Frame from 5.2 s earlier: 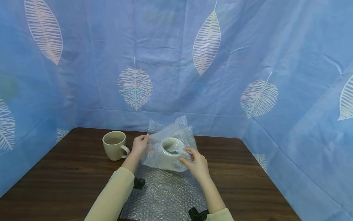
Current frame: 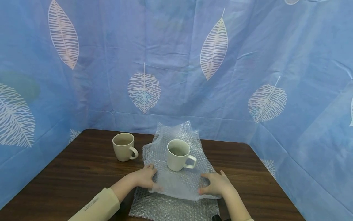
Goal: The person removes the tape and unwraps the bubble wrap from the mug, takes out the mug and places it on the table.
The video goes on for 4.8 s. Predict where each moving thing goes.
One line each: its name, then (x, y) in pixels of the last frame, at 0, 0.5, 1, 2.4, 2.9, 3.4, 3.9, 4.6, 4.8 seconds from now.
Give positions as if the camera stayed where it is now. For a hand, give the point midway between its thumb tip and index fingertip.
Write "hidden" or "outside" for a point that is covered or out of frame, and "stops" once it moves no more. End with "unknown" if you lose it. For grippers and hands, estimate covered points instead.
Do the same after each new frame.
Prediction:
left hand: (164, 179) (164, 180) (164, 183) (164, 177) (165, 168) (170, 155) (173, 148) (176, 147) (176, 148)

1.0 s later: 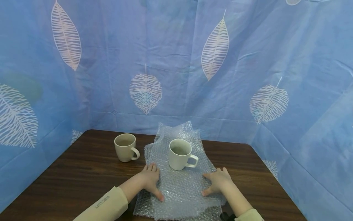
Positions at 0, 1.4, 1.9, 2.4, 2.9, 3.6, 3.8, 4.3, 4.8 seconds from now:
left hand: (166, 183) (165, 177) (166, 169) (171, 155) (174, 149) (177, 148) (178, 149) (181, 151) (182, 151)

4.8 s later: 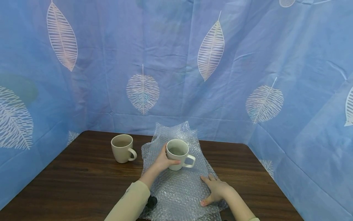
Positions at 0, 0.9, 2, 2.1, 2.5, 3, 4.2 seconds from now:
white mug: (177, 155) (177, 155) (174, 149) (174, 149) (174, 150) (171, 152) (154, 144)
left hand: (180, 151) (180, 152) (177, 146) (176, 146) (176, 147) (172, 148) (156, 141)

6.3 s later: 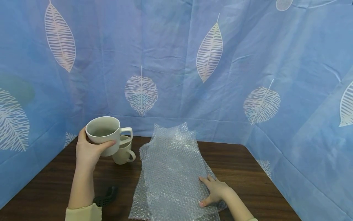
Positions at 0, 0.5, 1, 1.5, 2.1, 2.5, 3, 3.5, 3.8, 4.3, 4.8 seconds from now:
white mug: (105, 136) (94, 137) (86, 139) (83, 141) (80, 144) (80, 146) (80, 149) (80, 152) (81, 154) (83, 155) (84, 155)
left hand: (105, 132) (95, 133) (88, 134) (84, 137) (81, 140) (81, 143) (81, 146) (82, 149) (83, 152) unknown

